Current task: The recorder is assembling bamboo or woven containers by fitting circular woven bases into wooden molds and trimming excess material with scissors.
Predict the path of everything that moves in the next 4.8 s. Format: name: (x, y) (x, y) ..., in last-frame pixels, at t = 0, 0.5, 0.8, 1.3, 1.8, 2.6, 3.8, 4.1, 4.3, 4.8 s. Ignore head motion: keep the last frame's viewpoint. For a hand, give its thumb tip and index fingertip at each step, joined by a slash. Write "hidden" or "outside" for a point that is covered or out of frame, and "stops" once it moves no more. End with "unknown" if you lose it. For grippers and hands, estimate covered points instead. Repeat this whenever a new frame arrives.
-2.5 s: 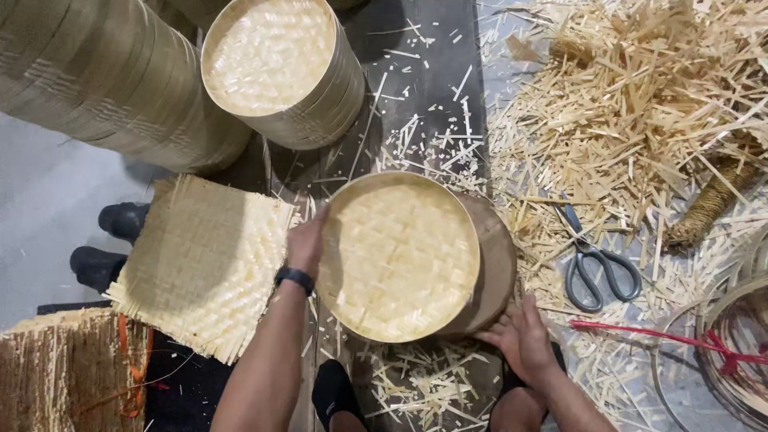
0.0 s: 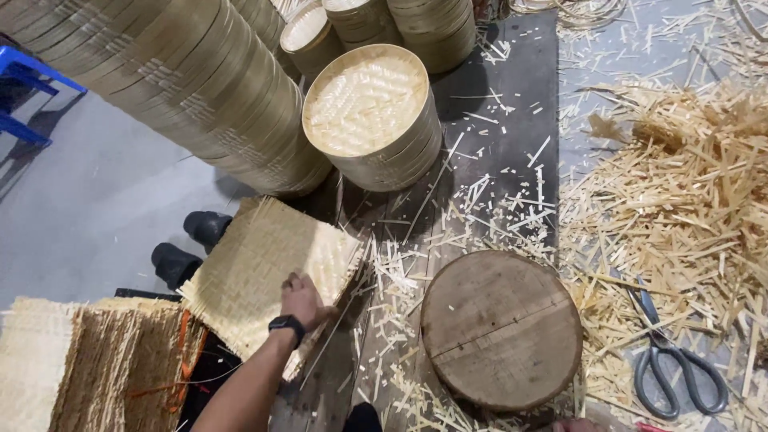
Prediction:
woven bamboo mat: (274, 278) (268, 293) (270, 290) (272, 290) (397, 290) (508, 335) (504, 335) (510, 341) (501, 328) (508, 330)
left hand: (334, 307)/(302, 271) (312, 307)/(313, 302) (320, 327)/(302, 310) (312, 329)/(298, 322) (382, 360)/(388, 353) (426, 310)/(416, 309) (505, 420)/outside (476, 399)/(484, 408) (474, 386)/(482, 385) (480, 382)/(486, 385)
right hand: (555, 431)/(560, 428) (561, 424)/(567, 421) (565, 422)/(570, 417) (568, 418)/(572, 413) (589, 408)/(586, 408) (586, 355)/(607, 356) (506, 372)/(507, 334) (507, 373)/(510, 333) (649, 393)/(680, 373) outside

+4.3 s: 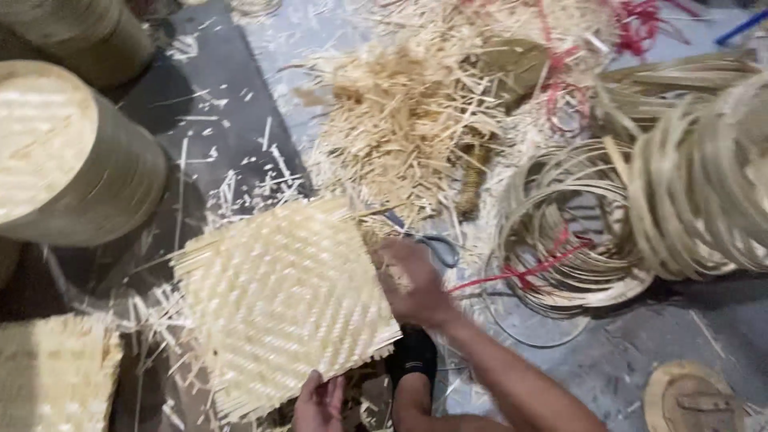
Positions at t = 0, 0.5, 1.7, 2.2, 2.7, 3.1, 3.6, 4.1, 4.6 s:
woven bamboo mat: (286, 306) (291, 303) (296, 292) stops
thin bamboo hoop: hidden hidden outside (325, 240) (313, 307) (284, 276) (320, 336) (304, 295) (296, 285)
right hand: (380, 278)/(383, 252) (742, 222)/(745, 225) (742, 204)/(746, 196) (416, 240)/(406, 195) (368, 220)/(353, 206) (362, 207)/(353, 218) (345, 227)/(371, 241) (361, 206)/(372, 237) (358, 255)/(363, 247)

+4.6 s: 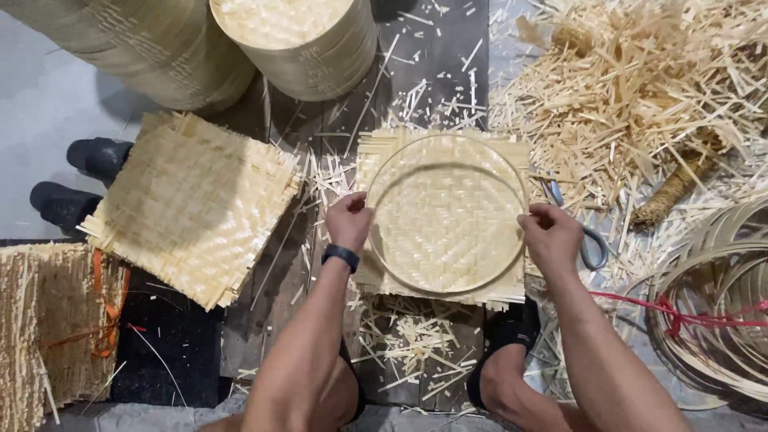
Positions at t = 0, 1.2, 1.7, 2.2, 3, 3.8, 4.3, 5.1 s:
woven bamboo mat: (443, 217) (443, 217) (443, 217) (460, 212) (447, 253) (451, 231) (444, 241) (432, 253)
thin bamboo hoop: (448, 214) (449, 222) (446, 227) (461, 225) (446, 262) (452, 236) (446, 244) (432, 254)
left hand: (368, 207)/(364, 195) (375, 225)/(370, 216) (372, 229)/(368, 222) (445, 152)/(446, 146) (438, 160)/(431, 168) (398, 156)/(393, 156) (384, 177)/(390, 197) (347, 234)/(350, 244)
right hand: (523, 216)/(529, 210) (522, 218)/(530, 212) (519, 225)/(525, 219) (411, 288)/(422, 242) (479, 164)/(478, 173) (416, 140)/(428, 156) (399, 163)/(429, 171) (538, 307)/(536, 303)

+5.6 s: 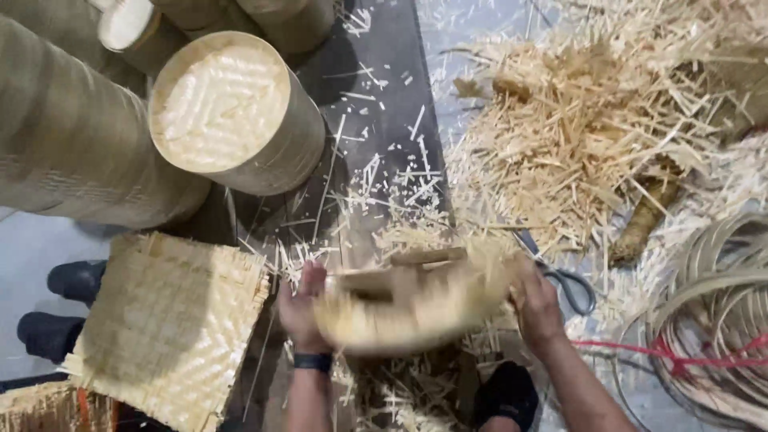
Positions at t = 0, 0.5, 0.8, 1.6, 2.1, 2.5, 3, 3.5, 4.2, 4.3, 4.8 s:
round wooden mold: (402, 278) (419, 289) (417, 291) (408, 304) (408, 312) (412, 314) (406, 315) stops
woven bamboo mat: (414, 310) (421, 295) (420, 298) (410, 308) (409, 316) (413, 318) (406, 318) (406, 320) (406, 318) stops
thin bamboo hoop: (414, 300) (421, 294) (420, 296) (410, 307) (409, 315) (413, 317) (406, 318) stops
large metal scissors: (553, 275) (533, 265) (538, 278) (496, 278) (475, 272) (485, 281) (481, 276) (472, 275) (486, 278) (482, 273) (468, 275)
left hand: (289, 284)/(316, 270) (398, 259)/(373, 262) (452, 275)/(404, 249) (440, 326)/(430, 275) (432, 345)/(440, 296) (428, 355)/(447, 306) (452, 309)/(401, 289) (451, 336)/(411, 289) (427, 365)/(421, 304) (423, 368)/(423, 307) (446, 305)/(390, 274)
right hand: (523, 270)/(504, 263) (526, 286)/(537, 282) (545, 316)/(559, 296) (491, 292)/(506, 276) (483, 286)/(500, 270) (494, 294)/(510, 280) (486, 292)/(504, 279) (477, 288)/(498, 271) (493, 287)/(503, 270) (485, 285)/(501, 269) (479, 290)/(497, 284)

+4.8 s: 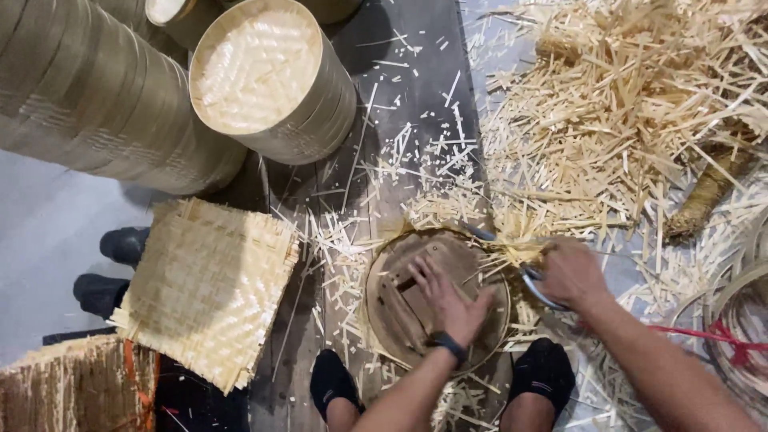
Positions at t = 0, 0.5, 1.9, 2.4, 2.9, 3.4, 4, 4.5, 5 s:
large metal scissors: (516, 256) (505, 250) (502, 241) (515, 259) (508, 246) (508, 244) (514, 257) (597, 239) (599, 242)
left hand: (491, 293)/(428, 256) (480, 315)/(442, 258) (491, 301)/(443, 264) (486, 327)/(454, 275) (488, 330)/(454, 276) (469, 352)/(462, 293) (429, 352)/(457, 329) (449, 239)/(450, 222) (476, 239)/(461, 235)
right hand: (528, 274)/(550, 268) (531, 261)/(533, 256) (514, 257)/(533, 241) (521, 283)/(546, 264) (520, 259)/(537, 252) (523, 257)/(538, 249) (529, 265)/(536, 251) (574, 280)/(607, 267) (505, 299)/(511, 305)

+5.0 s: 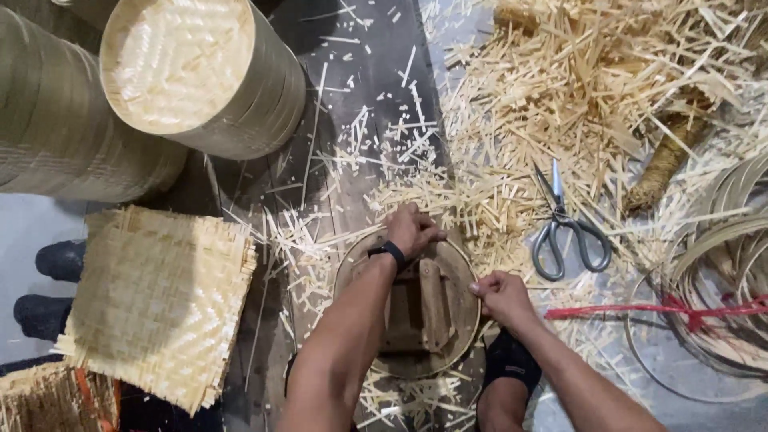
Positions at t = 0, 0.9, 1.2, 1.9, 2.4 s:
round wooden mold: (408, 304) (414, 304) (417, 268) (398, 260) (471, 290)
thin bamboo hoop: (408, 304) (415, 303) (419, 267) (399, 258) (383, 224)
left hand: (440, 233)/(425, 229) (344, 320)/(348, 321) (362, 307)/(364, 311) (370, 314)/(355, 306) (320, 273)/(327, 242)
right hand: (473, 289)/(479, 294) (480, 322)/(484, 320) (484, 294)/(484, 293) (440, 265)/(444, 247) (531, 261)/(502, 243)

